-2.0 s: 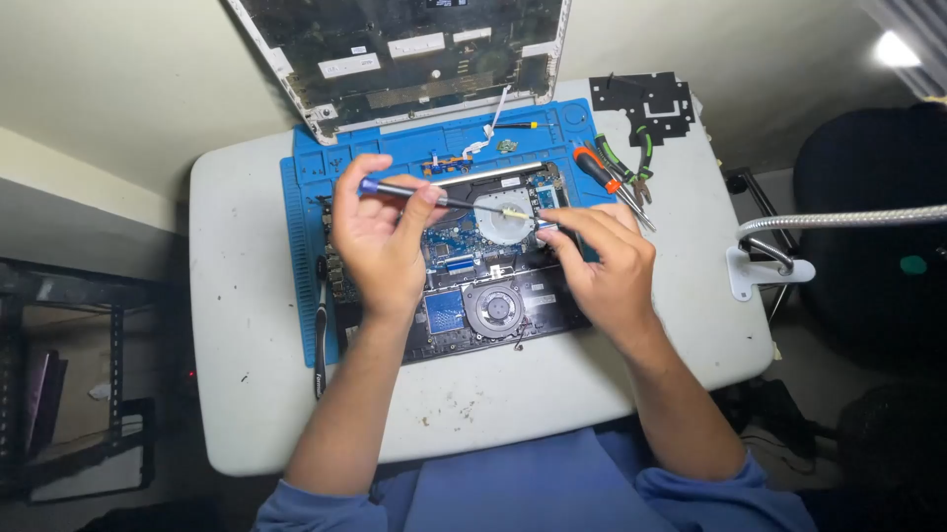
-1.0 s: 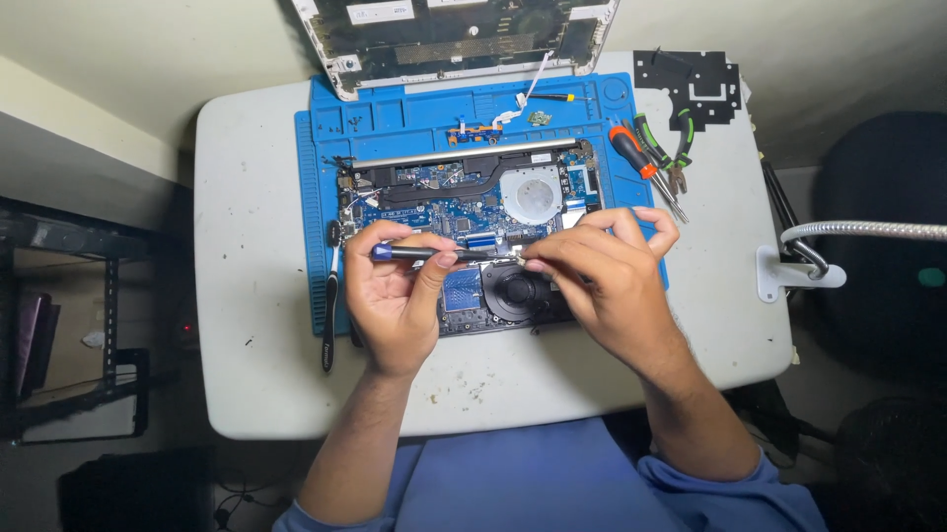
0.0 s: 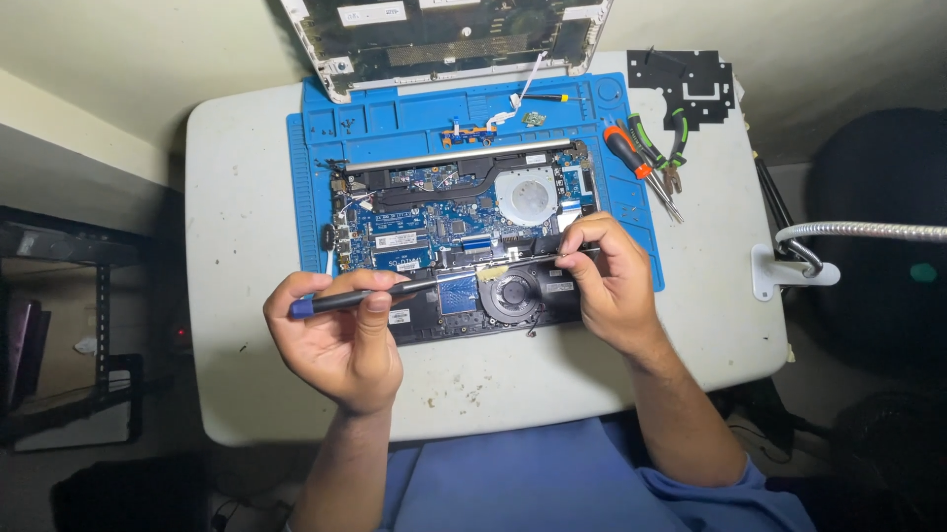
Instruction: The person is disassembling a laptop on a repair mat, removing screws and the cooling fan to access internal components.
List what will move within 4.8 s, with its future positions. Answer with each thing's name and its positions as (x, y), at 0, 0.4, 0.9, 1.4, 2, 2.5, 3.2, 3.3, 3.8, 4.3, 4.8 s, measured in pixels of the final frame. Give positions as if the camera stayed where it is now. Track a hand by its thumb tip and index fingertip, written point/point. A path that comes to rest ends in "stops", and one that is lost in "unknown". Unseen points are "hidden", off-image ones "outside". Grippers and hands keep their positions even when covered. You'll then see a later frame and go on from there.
black precision screwdriver with blue cap: (426, 284) (436, 281) (464, 224) (574, 107) (586, 96) (602, 111) (612, 115) (608, 116) (614, 113) (604, 119) (427, 213)
left hand: (373, 293)/(316, 282) (394, 289)/(335, 281) (433, 228)/(381, 203) (590, 102)/(602, 48) (604, 81)/(622, 30) (601, 96)/(659, 71) (618, 95)/(660, 76) (608, 94)/(670, 69) (627, 103)/(665, 79) (613, 107)/(641, 81) (377, 200)/(347, 180)
right hand: (561, 246)/(566, 253) (564, 245)/(566, 252) (578, 215)/(577, 190) (569, 160)/(568, 157) (567, 153)/(569, 148) (596, 139)/(580, 129) (594, 121)/(603, 113) (586, 123)/(601, 101) (598, 118)/(600, 146) (594, 147)/(614, 92) (635, 208)/(632, 203)

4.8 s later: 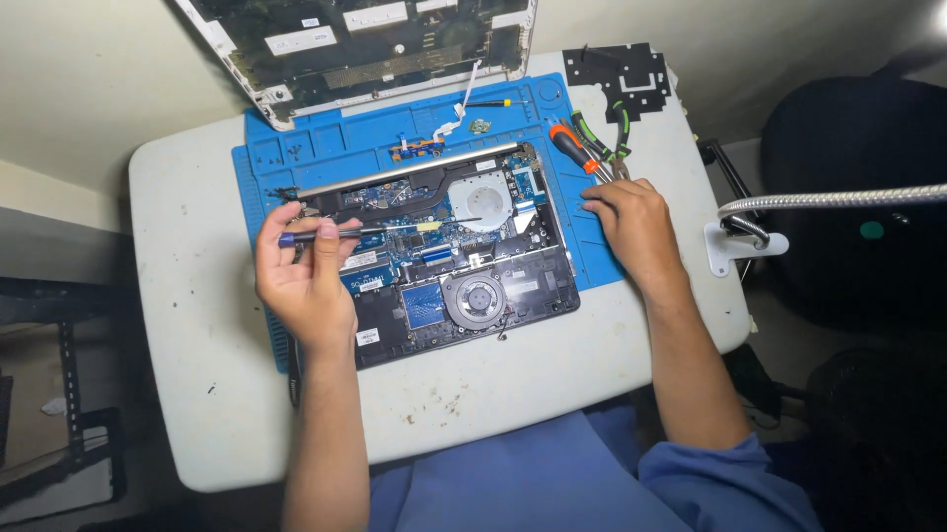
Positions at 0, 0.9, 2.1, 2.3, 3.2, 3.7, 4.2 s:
black precision screwdriver with blue cap: (377, 229) (427, 260) (434, 179) (498, 129) (529, 90) (541, 106) (546, 99)
left hand: (323, 222)/(291, 206) (372, 267)/(332, 249) (423, 177)/(405, 148) (501, 107)/(509, 69) (547, 66)/(560, 21) (556, 86)/(596, 53) (564, 83)/(594, 41)
right hand: (587, 201)/(583, 196) (551, 232)/(546, 233) (523, 195)/(514, 170) (529, 158)/(527, 154) (528, 139)/(525, 134) (542, 139)/(532, 114) (542, 115)/(539, 83)

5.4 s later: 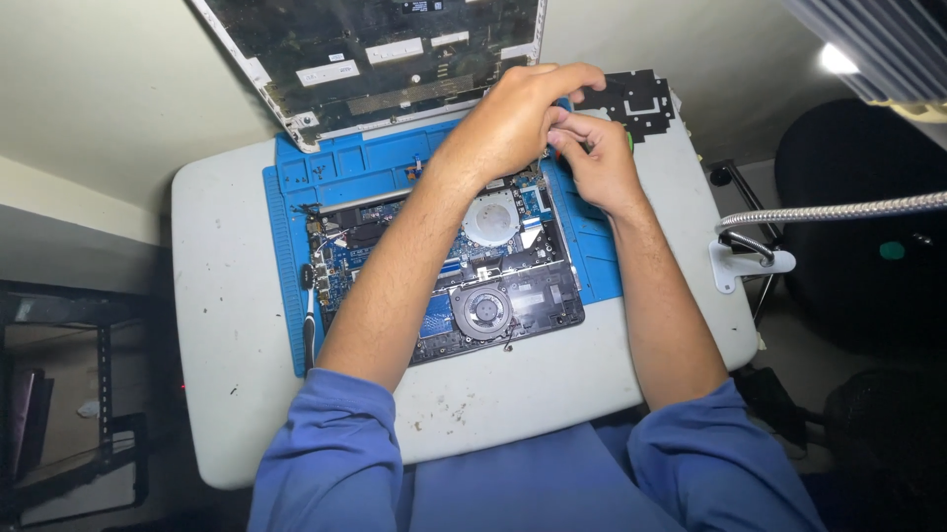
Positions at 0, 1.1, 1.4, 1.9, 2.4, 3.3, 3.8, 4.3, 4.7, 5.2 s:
black precision screwdriver with blue cap: (556, 124) (572, 125) (567, 123) (574, 124) (527, 129) (421, 253) (427, 289) (425, 290) (431, 294) (434, 295)
left hand: (547, 116)/(600, 87) (598, 104)/(607, 87) (600, 102)/(606, 81) (611, 111)/(617, 88) (522, 110)/(544, 77) (378, 258)/(351, 223) (373, 305)/(340, 271) (370, 304)/(338, 272) (371, 314)/(340, 287) (375, 317)/(344, 288)
right hand: (553, 132)/(544, 145) (554, 128)/(544, 105) (564, 128)/(560, 144) (566, 122)/(546, 132) (599, 198)/(596, 190) (579, 238)/(578, 229) (555, 249)/(553, 247) (542, 257)/(538, 235) (544, 261)/(540, 251) (547, 262)/(545, 250)

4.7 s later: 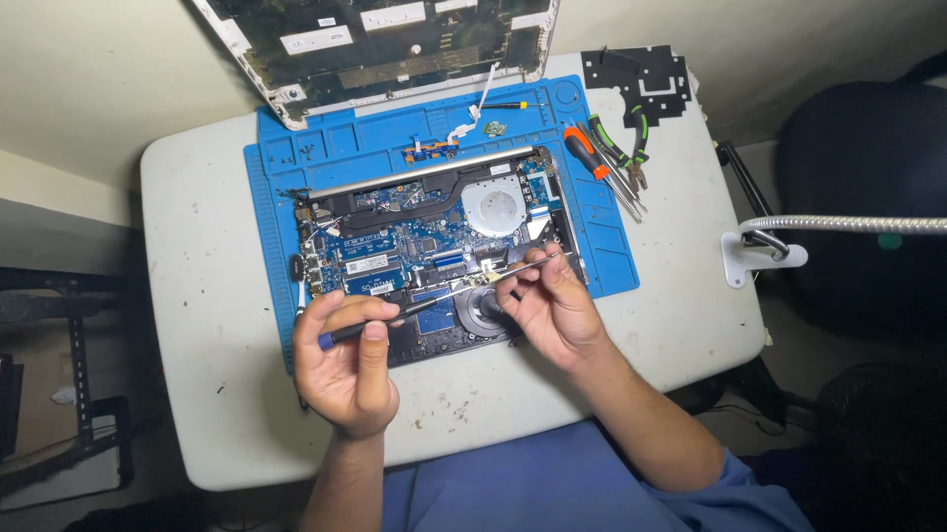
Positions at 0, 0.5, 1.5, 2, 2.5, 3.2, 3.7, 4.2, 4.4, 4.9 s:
black precision screwdriver with blue cap: (435, 300) (439, 301) (447, 297) (482, 210) (549, 96) (561, 86) (563, 89) (577, 92) stops
left hand: (370, 322)/(335, 292) (375, 326)/(340, 295) (403, 323)/(382, 316) (447, 214)/(437, 161) (558, 63)/outside (582, 60)/outside (582, 60)/outside (560, 107)/(640, 53) (587, 85)/(613, 69) (576, 69)/(620, 55)
right hand: (551, 257)/(548, 247) (554, 258)/(552, 246) (541, 248)/(524, 235) (531, 197)/(531, 186) (542, 144)/(546, 143) (541, 138)/(544, 132) (541, 140)/(544, 136) (573, 102)/(555, 111) (562, 95)/(572, 103) (552, 104)/(559, 102)

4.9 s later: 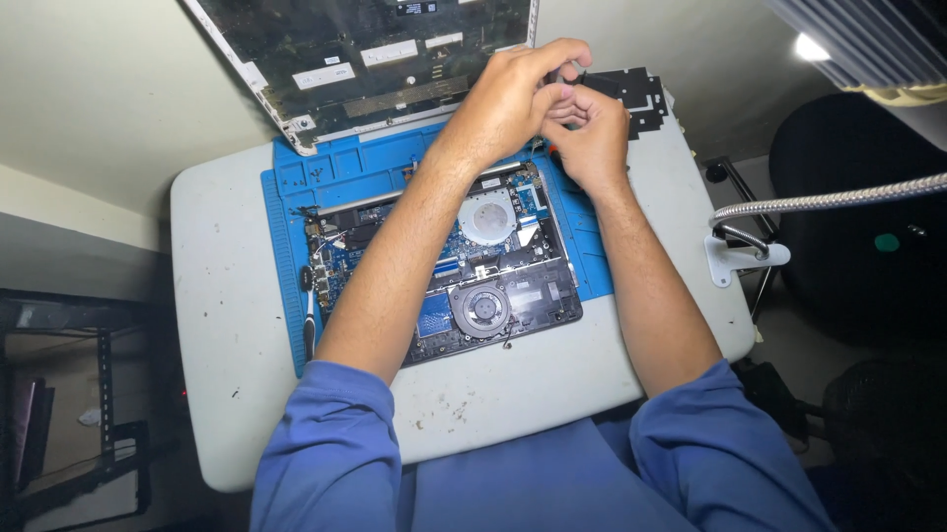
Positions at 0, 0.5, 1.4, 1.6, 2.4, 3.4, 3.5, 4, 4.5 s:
black precision screwdriver with blue cap: (553, 106) (547, 106) (549, 108) (548, 112) (548, 108) (540, 108) (541, 110) (545, 113) (511, 104)
left hand: (547, 82)/(583, 69) (571, 71)/(560, 65) (574, 72)/(574, 60) (572, 72)/(573, 60) (572, 76)/(576, 62) (550, 95)/(541, 71) (555, 89)/(551, 68) (564, 91)/(564, 67) (505, 85)/(489, 71)
right hand: (532, 116)/(538, 114) (531, 114)/(553, 113) (532, 112)/(535, 79) (532, 116)/(548, 106) (537, 115)/(547, 90) (536, 115)/(523, 107) (535, 112)/(530, 95) (534, 118)/(534, 104) (571, 135)/(569, 106)

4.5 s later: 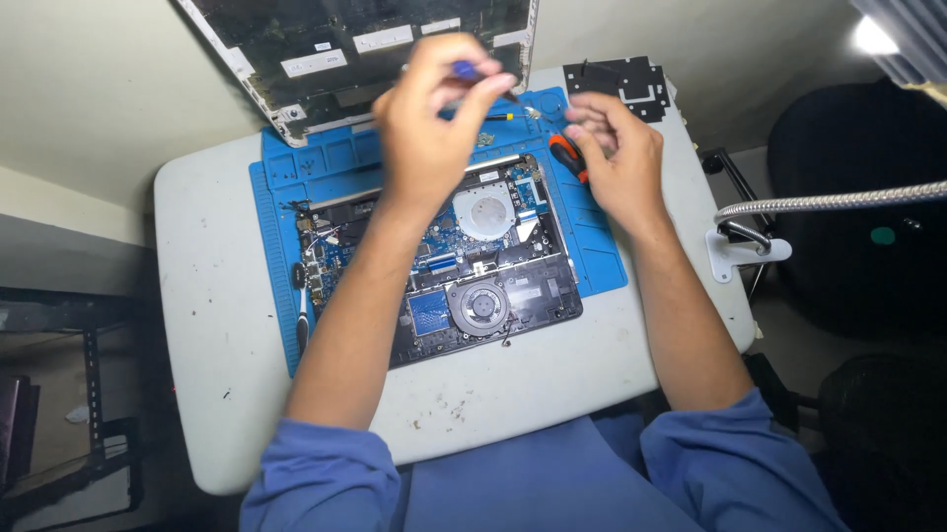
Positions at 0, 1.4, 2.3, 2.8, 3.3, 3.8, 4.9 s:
black precision screwdriver with blue cap: (512, 98) (226, 336) (454, 347) (442, 383) (423, 373) stops
left hand: (506, 77)/(489, 62) (132, 381)/(132, 382) (435, 368)/(440, 346) (422, 394)/(434, 379) (351, 336)/(344, 313) (306, 231)/(301, 195) (284, 234)/(308, 219)
right hand: (573, 129)/(571, 99) (530, 256)/(543, 248) (579, 219)/(586, 214) (584, 216)/(592, 211) (495, 251)/(497, 220) (338, 245)/(322, 200) (345, 255)/(332, 197)

